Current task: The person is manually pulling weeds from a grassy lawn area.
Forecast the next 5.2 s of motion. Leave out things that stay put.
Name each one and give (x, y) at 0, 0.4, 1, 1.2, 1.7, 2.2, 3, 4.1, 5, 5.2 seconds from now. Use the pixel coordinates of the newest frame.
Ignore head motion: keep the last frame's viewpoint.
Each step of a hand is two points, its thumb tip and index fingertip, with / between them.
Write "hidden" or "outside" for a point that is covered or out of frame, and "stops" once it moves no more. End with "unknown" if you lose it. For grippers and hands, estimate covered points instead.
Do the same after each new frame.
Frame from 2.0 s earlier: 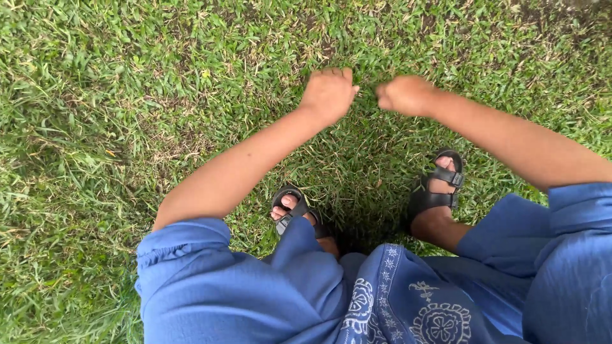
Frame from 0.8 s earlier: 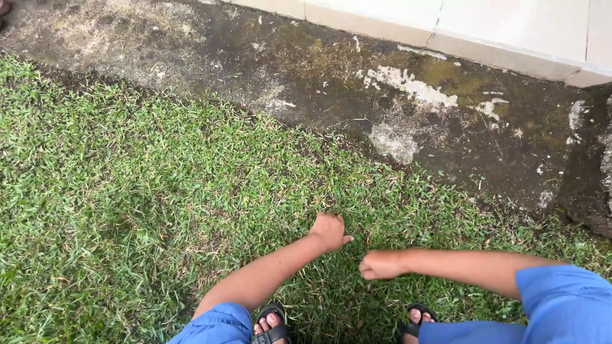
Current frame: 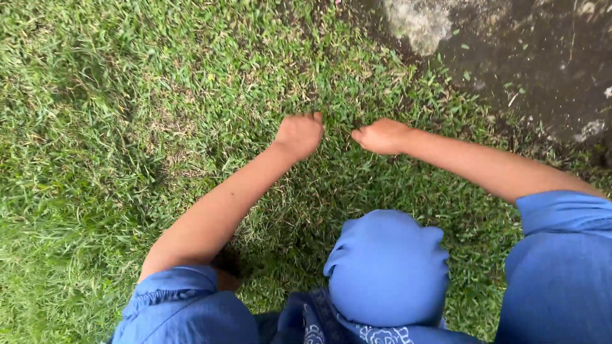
left hand: (322, 129)/(312, 126) (321, 155)/(315, 155) (294, 121)/(287, 119) (310, 113)/(311, 116) (271, 207)/(293, 202) (217, 150)/(222, 136) (307, 114)/(302, 124) (289, 191)/(293, 186) (297, 185)/(295, 190) (322, 141)/(317, 134)
right hand: (362, 149)/(368, 146) (367, 147)/(372, 145) (276, 186)/(290, 194) (267, 183)/(281, 183) (262, 177)/(273, 194) (288, 90)/(309, 91) (312, 126)/(338, 118) (319, 130)/(328, 134) (347, 173)/(345, 170) (327, 183)/(333, 193)

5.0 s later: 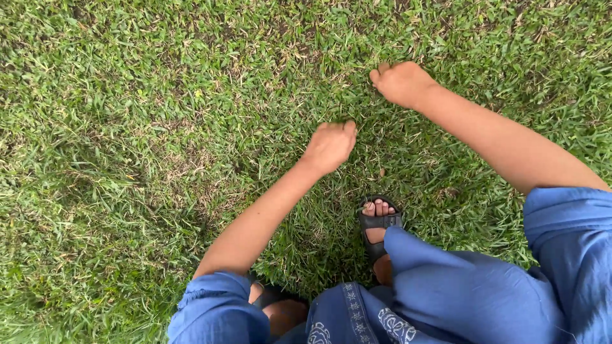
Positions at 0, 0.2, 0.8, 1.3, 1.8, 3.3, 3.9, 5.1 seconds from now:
left hand: (350, 132)/(349, 140) (351, 69)/(340, 69) (347, 151)/(373, 135) (356, 93)/(346, 89) (342, 156)/(338, 146) (309, 192)/(309, 198) (281, 120)/(276, 117) (234, 214)/(250, 211)
right hand: (393, 89)/(389, 87) (380, 109)/(392, 116) (370, 99)/(394, 74) (378, 159)/(384, 158) (383, 108)/(386, 106) (309, 112)/(319, 99) (324, 187)/(330, 181) (239, 172)/(250, 155)

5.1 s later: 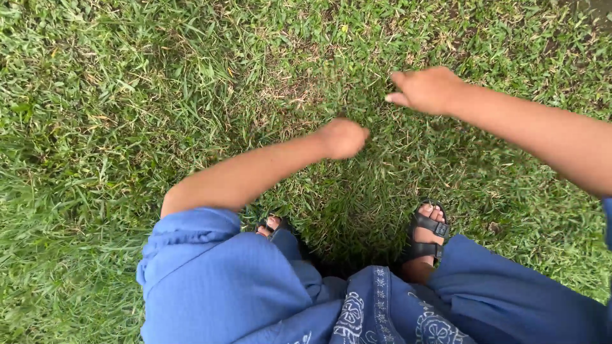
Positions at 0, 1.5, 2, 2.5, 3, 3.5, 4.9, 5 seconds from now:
left hand: (345, 143)/(355, 148) (356, 105)/(327, 102) (346, 99)/(338, 104) (348, 62)/(322, 56) (377, 147)/(387, 142) (342, 30)/(316, 29) (383, 134)/(369, 139) (373, 104)/(358, 114)
right hand: (388, 102)/(401, 93) (372, 148)/(379, 153) (359, 109)/(370, 89) (363, 129)/(362, 134) (345, 65)/(367, 44) (349, 108)/(369, 117) (368, 62)/(376, 42) (374, 57)/(377, 44)

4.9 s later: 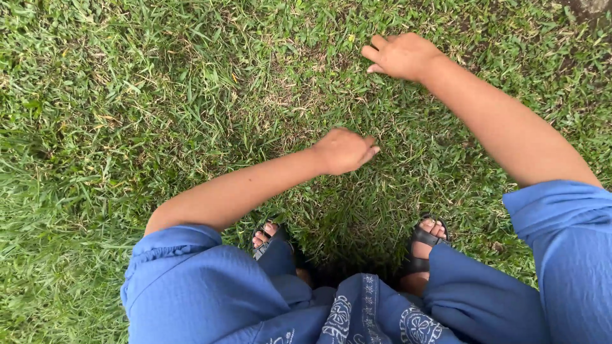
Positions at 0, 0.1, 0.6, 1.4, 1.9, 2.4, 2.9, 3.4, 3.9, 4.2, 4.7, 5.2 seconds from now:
clump of green grass and weeds: hidden hidden hidden hidden hidden hidden hidden hidden hidden hidden (275, 70) (131, 88)
left hand: (379, 151)/(366, 154) (370, 121)/(356, 129) (355, 110)/(339, 116) (349, 66)/(352, 74) (377, 125)/(370, 145) (379, 107)/(363, 99) (367, 197)/(379, 195) (333, 125)/(325, 127) (361, 178)/(350, 178) (325, 137)/(311, 133) (303, 105)/(289, 89) (145, 136)/(151, 112)
right hand: (370, 77)/(379, 57) (376, 72)/(380, 59) (410, 120)/(413, 122) (373, 69)/(371, 68) (398, 68)/(413, 68) (384, 178)/(401, 184) (385, 105)/(400, 83) (389, 165)/(397, 165) (363, 129)/(365, 124) (372, 191)/(373, 184) (372, 145)/(376, 129) (230, 60)/(225, 19)

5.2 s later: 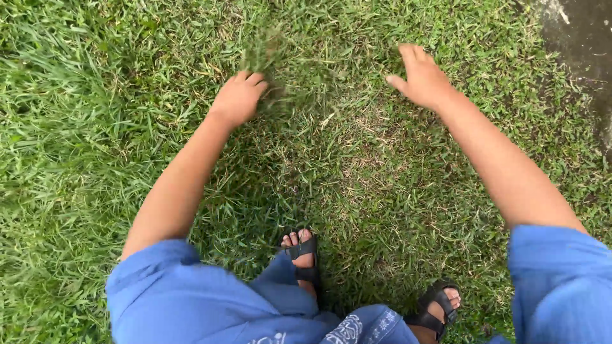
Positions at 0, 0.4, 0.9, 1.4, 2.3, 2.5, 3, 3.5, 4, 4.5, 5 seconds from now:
left hand: (249, 104)/(265, 86) (145, 41)/(108, 14) (321, 60)/(292, 60) (310, 30)/(302, 41) outside outside/(302, 10) (302, 54)/(300, 65) (276, 42)/(283, 53) (295, 7)/(267, 3) (310, 84)/(305, 100) (265, 12)/(254, 10)
right hand: (386, 80)/(396, 47) (285, 107)/(297, 88) (367, 53)/(376, 52) (354, 42)/(359, 52) (309, 57)/(320, 69) (309, 80)/(325, 90) outside (320, 25)/(335, 29) (319, 56)/(327, 68) (284, 9)/(305, 5) (308, 84)/(313, 88)

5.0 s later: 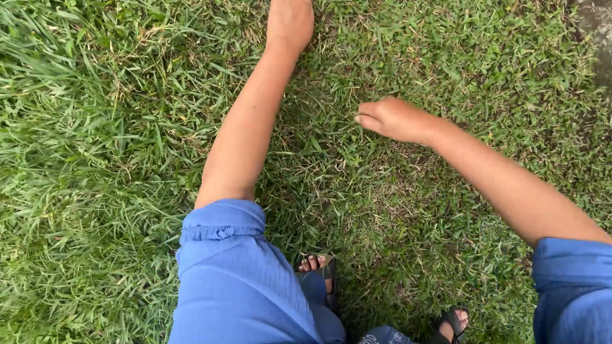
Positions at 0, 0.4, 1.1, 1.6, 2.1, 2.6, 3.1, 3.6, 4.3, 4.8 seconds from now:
left hand: (308, 15)/(294, 11) (377, 107)/(371, 115) (374, 186)/(364, 201) (357, 102)/(336, 82) (372, 205)/(362, 204) (301, 104)/(288, 109) (312, 162)/(286, 163) (358, 147)/(345, 156) (382, 117)/(364, 113) (375, 178)/(368, 177)
right hand: (362, 116)/(366, 119) (391, 79)/(402, 78) (346, 106)/(373, 96) (364, 203)/(376, 206) (373, 131)/(383, 130) (361, 163)/(370, 151) (326, 128)/(332, 125) (414, 183)/(426, 167) (383, 206)/(382, 203) (455, 204)/(458, 203)

